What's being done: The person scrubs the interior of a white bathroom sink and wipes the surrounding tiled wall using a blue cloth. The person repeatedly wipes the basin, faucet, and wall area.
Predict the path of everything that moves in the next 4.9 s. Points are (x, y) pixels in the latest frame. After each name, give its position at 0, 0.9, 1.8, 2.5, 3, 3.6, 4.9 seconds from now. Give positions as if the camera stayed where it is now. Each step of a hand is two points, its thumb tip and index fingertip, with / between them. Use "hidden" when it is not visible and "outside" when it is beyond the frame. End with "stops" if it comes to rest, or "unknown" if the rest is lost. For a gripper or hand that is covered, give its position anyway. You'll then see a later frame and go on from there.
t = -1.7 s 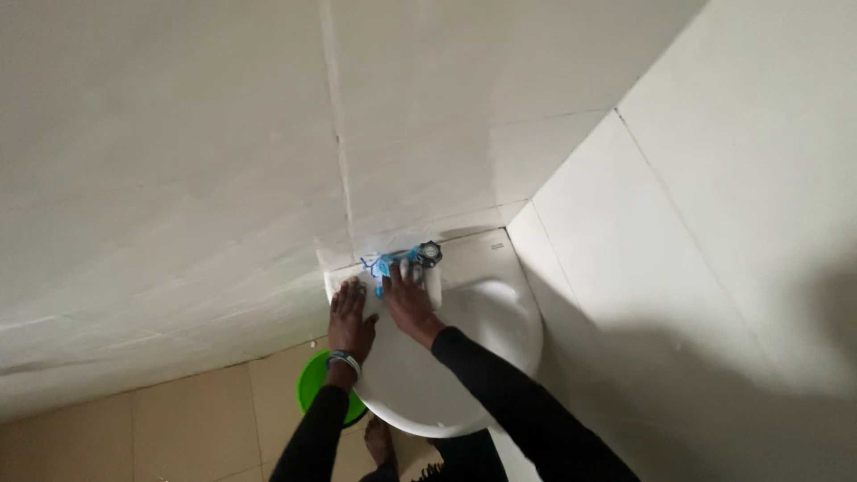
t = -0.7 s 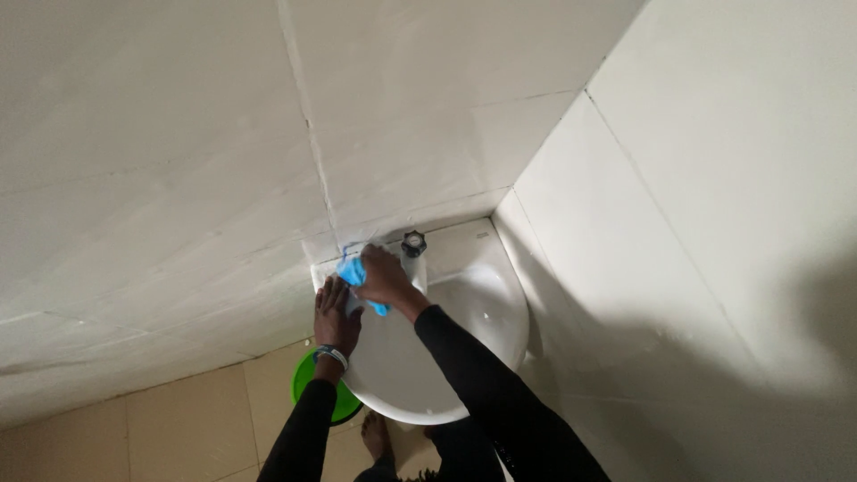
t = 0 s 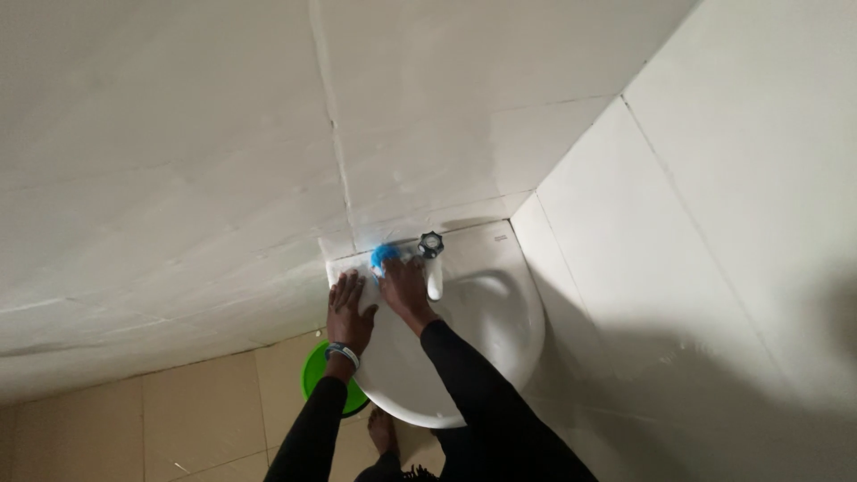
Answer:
blue cloth: (387, 260) (375, 270) (386, 267) (390, 271) (402, 270) (418, 291) (373, 265)
left hand: (372, 307)/(362, 279) (372, 308)/(360, 276) (370, 309)/(365, 276) (374, 309)/(366, 277) (373, 311)/(365, 279) (373, 310)/(363, 281) (370, 331)/(316, 315)
right hand: (381, 279)/(384, 266) (389, 293)/(370, 272) (381, 283)/(371, 265) (380, 297)/(372, 279) (380, 290)/(383, 271) (393, 298)/(407, 284) (376, 282)/(362, 267)

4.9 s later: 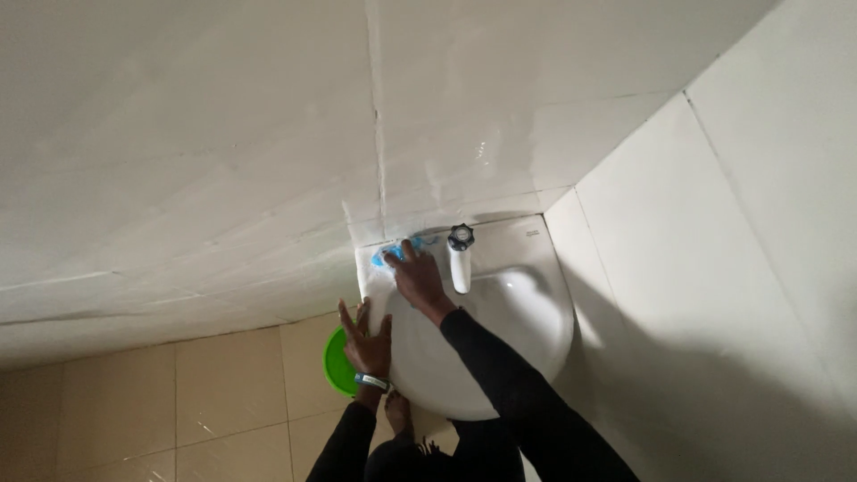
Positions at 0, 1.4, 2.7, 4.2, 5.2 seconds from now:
blue cloth: (396, 253) (432, 381) (455, 338) (433, 368) (462, 375)
left hand: (390, 317)/(339, 299) (374, 301)/(365, 277) (384, 333)/(388, 305) (398, 356)/(403, 346) (435, 366)/(429, 340)
right hand: (398, 270)/(385, 254) (413, 381)/(410, 366) (455, 354)/(454, 328) (430, 386)/(433, 364) (459, 381)/(463, 363)

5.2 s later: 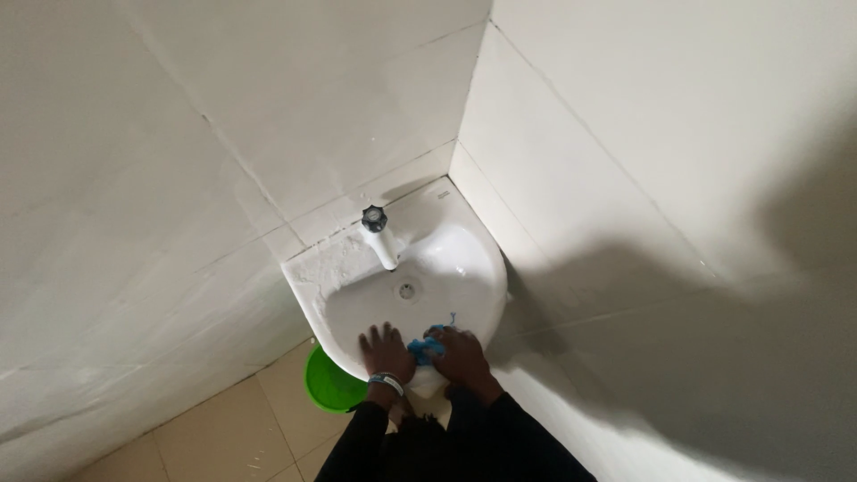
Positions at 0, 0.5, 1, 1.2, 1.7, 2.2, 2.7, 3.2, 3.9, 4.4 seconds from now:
blue cloth: (430, 345) (450, 312) (426, 313) (414, 329) (393, 331) (415, 348) (403, 347) (383, 341) (415, 309) (401, 323)
left hand: (405, 348)/(393, 327) (393, 353)/(394, 347) (398, 349)/(389, 326) (404, 348)/(391, 322) (389, 350)/(387, 347) (386, 350)/(386, 346) (380, 350)/(382, 346) (378, 351)/(379, 351) (372, 353)/(375, 348) (364, 353)/(368, 344)
right hand: (428, 351)/(427, 335) (450, 332)/(445, 314) (432, 336)/(421, 310) (417, 353)/(413, 325) (396, 354)/(390, 321) (407, 362)/(420, 329) (404, 373)/(403, 345) (390, 356)/(389, 341) (421, 341)/(417, 323) (401, 356)/(396, 335)

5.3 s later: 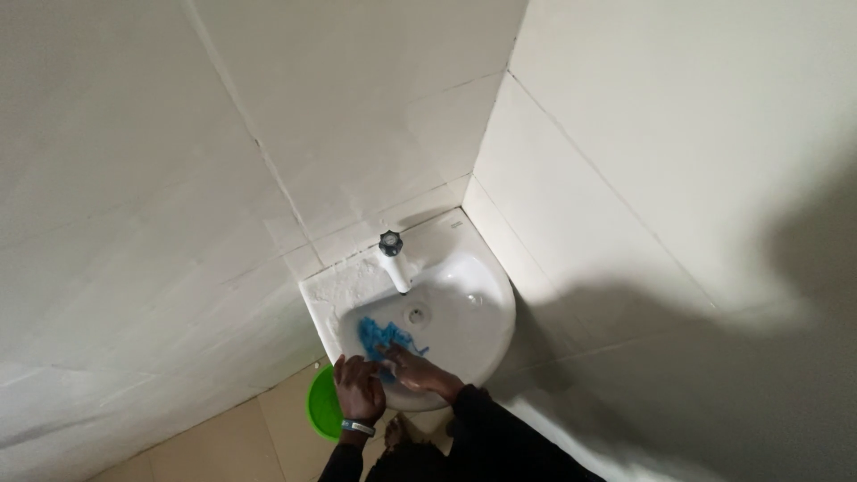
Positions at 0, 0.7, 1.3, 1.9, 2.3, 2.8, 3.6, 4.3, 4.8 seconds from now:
blue cloth: (383, 340) (442, 342) (441, 370) (436, 349) (427, 355) (459, 342) (454, 349) (405, 372) (396, 377)
right hand: (382, 365)/(373, 350) (426, 379)/(434, 348) (436, 390)/(436, 376) (432, 376)/(430, 361) (426, 380)/(426, 372) (452, 363)/(452, 358) (449, 361)/(450, 361) (413, 386)/(411, 360) (401, 391)/(393, 369)

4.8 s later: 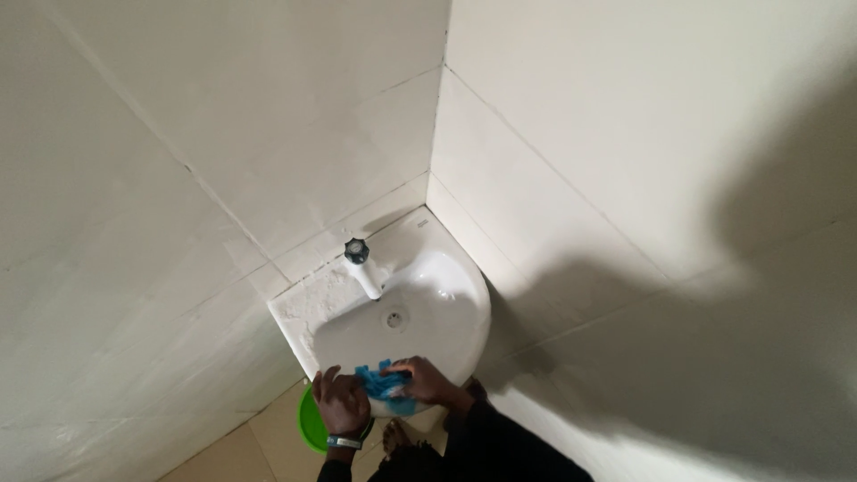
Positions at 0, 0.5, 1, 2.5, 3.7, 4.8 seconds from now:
blue cloth: (386, 384) (392, 366) (402, 346) (423, 366) (444, 334) (449, 294)
left hand: (356, 387)/(359, 382) (355, 388)/(358, 380) (356, 388)/(358, 381) (392, 382)/(375, 369) (400, 365)/(396, 350) (450, 302)/(444, 309)
right hand: (392, 398)/(382, 376) (403, 381)/(392, 364) (414, 373)/(402, 350) (429, 387)/(425, 372) (445, 359)/(444, 345) (477, 328)/(485, 319)

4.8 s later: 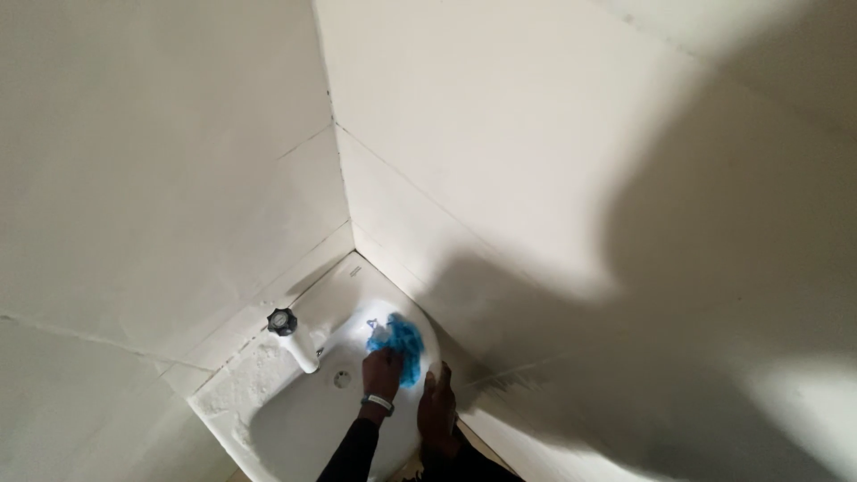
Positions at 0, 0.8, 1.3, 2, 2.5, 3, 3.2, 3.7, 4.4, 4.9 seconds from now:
blue cloth: (399, 343) (398, 323) (374, 348) (394, 332) (381, 317) (390, 305) (390, 306) (390, 325) (375, 316) (370, 310)
left hand: (400, 351)/(396, 359) (392, 323)/(393, 328) (373, 360)/(360, 355) (400, 334)/(382, 318) (381, 318)/(368, 309) (391, 303)/(374, 300) (389, 308)/(374, 302) (382, 340)/(389, 325) (367, 332)/(378, 310) (361, 326)/(370, 302)

